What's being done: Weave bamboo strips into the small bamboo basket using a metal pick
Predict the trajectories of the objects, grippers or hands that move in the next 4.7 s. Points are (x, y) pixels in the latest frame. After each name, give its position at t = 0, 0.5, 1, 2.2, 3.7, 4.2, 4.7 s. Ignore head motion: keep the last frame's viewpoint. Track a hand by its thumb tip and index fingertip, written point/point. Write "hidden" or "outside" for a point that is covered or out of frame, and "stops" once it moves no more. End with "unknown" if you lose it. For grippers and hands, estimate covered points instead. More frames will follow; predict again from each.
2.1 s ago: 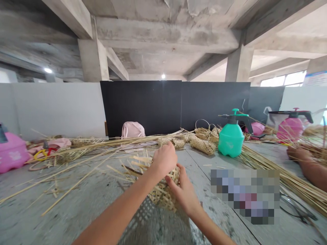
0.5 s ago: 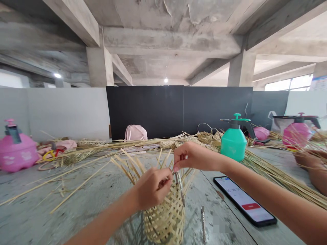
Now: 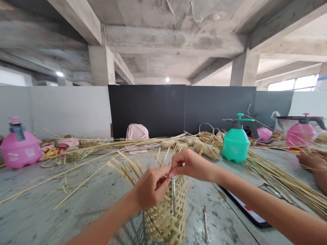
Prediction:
small woven bamboo basket: (166, 211) (166, 211) (168, 211) (166, 179) (170, 191) stops
left hand: (170, 180)/(166, 188) (168, 181)/(166, 188) (165, 178)/(172, 169) (160, 185)/(150, 170) (156, 169)/(152, 149) (170, 174)/(167, 166) (170, 170)/(169, 171)
right hand: (170, 173)/(177, 177) (170, 179)/(173, 180) (176, 189)/(178, 190) (182, 172)/(184, 163) (182, 186)/(183, 177) (184, 181)/(185, 172) (178, 179)/(182, 170)

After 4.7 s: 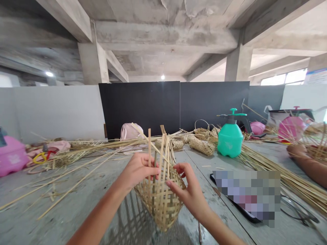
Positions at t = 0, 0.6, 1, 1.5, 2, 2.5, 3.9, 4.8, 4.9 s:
left hand: (161, 171)/(160, 173) (160, 169)/(159, 166) (163, 170)/(164, 164) (170, 177)/(168, 170) (170, 180)/(167, 166) (168, 177)/(165, 167) (169, 159)/(165, 159) (163, 149)/(162, 153) (162, 147)/(161, 152)
right hand: (170, 180)/(173, 170) (169, 179)/(173, 175) (171, 180)/(175, 178) (173, 174)/(180, 148) (173, 176)/(179, 155) (173, 168)/(180, 154) (175, 165)/(178, 159) (182, 167)/(182, 158) (183, 166)/(184, 157)

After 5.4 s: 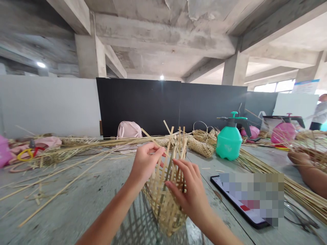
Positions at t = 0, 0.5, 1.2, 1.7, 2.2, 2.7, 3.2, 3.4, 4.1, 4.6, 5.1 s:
small woven bamboo basket: (167, 196) (166, 195) (169, 195) (168, 194) (174, 196) (180, 203) (181, 206) (182, 206) (178, 203) (180, 201) (181, 201)
left hand: (166, 147)/(165, 154) (169, 155)/(169, 159) (170, 158)/(167, 157) (169, 160)/(164, 163) (177, 162)/(171, 167) (186, 174)/(187, 173) (182, 177)/(184, 170) (182, 179)/(182, 169) (179, 176)/(178, 166) (166, 177)/(172, 174) (170, 183)/(183, 179)
right hand: (169, 180)/(172, 161) (172, 177)/(173, 165) (175, 176)/(177, 167) (175, 176)/(176, 171) (181, 173)/(184, 160) (185, 170)/(183, 162) (185, 175)/(184, 177) (184, 176)/(183, 179) (188, 176)/(187, 181) (188, 170)/(192, 162) (188, 172)/(194, 159)

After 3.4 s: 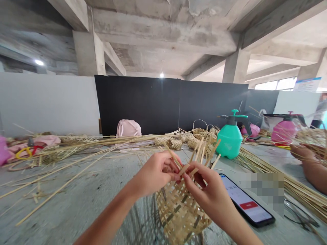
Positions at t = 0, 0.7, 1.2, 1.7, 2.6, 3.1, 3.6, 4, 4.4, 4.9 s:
small woven bamboo basket: (181, 207) (177, 204) (179, 202) (180, 201) (176, 198) (171, 194) (169, 189) (168, 188) (166, 190) (164, 184)
metal pick (slim silver clip): hidden hidden (164, 186) (168, 189) (164, 181) (162, 175) (158, 173) (153, 172) (153, 173) (150, 169)
left hand: (181, 178)/(181, 169) (178, 176)/(177, 165) (165, 177)/(170, 173) (169, 182)/(182, 179) (174, 162)/(175, 171) (169, 158)/(169, 165) (165, 158)/(162, 163) (159, 157)/(156, 162) (159, 158)/(156, 163) (151, 157)/(150, 157)
right hand: (183, 176)/(182, 179) (187, 175)/(186, 180) (188, 170)/(192, 162) (187, 172)/(194, 158) (179, 176)/(190, 154) (171, 179)/(174, 166) (173, 179)/(181, 165) (172, 177)/(178, 169) (172, 178)/(180, 172) (172, 178)/(178, 165)

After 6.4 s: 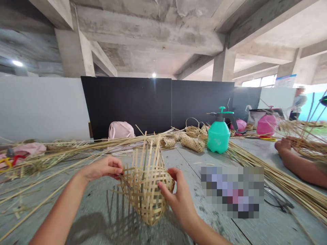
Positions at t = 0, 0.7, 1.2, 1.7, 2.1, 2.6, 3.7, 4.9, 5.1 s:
small woven bamboo basket: (147, 192) (142, 192) (142, 193) (146, 196) (154, 198) (155, 205) (153, 203) (154, 196) (153, 197)
left hand: (125, 174)/(122, 174) (129, 162)/(131, 160) (142, 159)/(139, 154) (153, 162)/(149, 148) (152, 172)/(146, 150) (162, 181)/(158, 159) (161, 186)/(156, 188) (156, 182)/(158, 187) (155, 184)/(157, 192)
right hand: (161, 186)/(167, 173) (158, 193)/(161, 183) (159, 182)/(162, 166) (159, 183)/(167, 163) (164, 180)/(169, 163) (160, 187)/(163, 176) (166, 180)/(170, 186) (171, 176)/(169, 185) (171, 177)/(170, 185)

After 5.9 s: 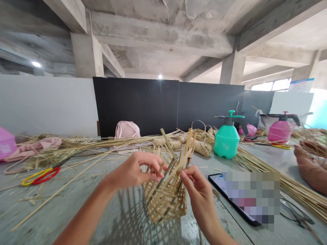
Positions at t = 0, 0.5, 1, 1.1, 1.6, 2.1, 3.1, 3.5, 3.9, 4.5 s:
small woven bamboo basket: (166, 195) (159, 188) (154, 196) (153, 197) (173, 204) (174, 201) (174, 206) (173, 207) (172, 198) (173, 205)
metal pick (slim silver clip): hidden hidden hidden hidden hidden hidden hidden hidden (154, 178) (166, 179)
left hand: (163, 180)/(162, 181) (158, 174)/(162, 161) (161, 168)/(155, 175) (161, 167)/(154, 174) (168, 163)/(163, 142) (161, 158)/(165, 153) (159, 167)/(163, 161) (158, 165)/(160, 172) (155, 163)/(155, 149) (167, 164)/(163, 154)
right hand: (182, 173)/(181, 180) (176, 174)/(176, 181) (173, 176)/(173, 182) (173, 176)/(173, 182) (182, 168)/(180, 170) (184, 168)/(181, 162) (174, 180)/(173, 165) (172, 180)/(172, 173) (179, 176)/(180, 169) (177, 181)/(175, 168)

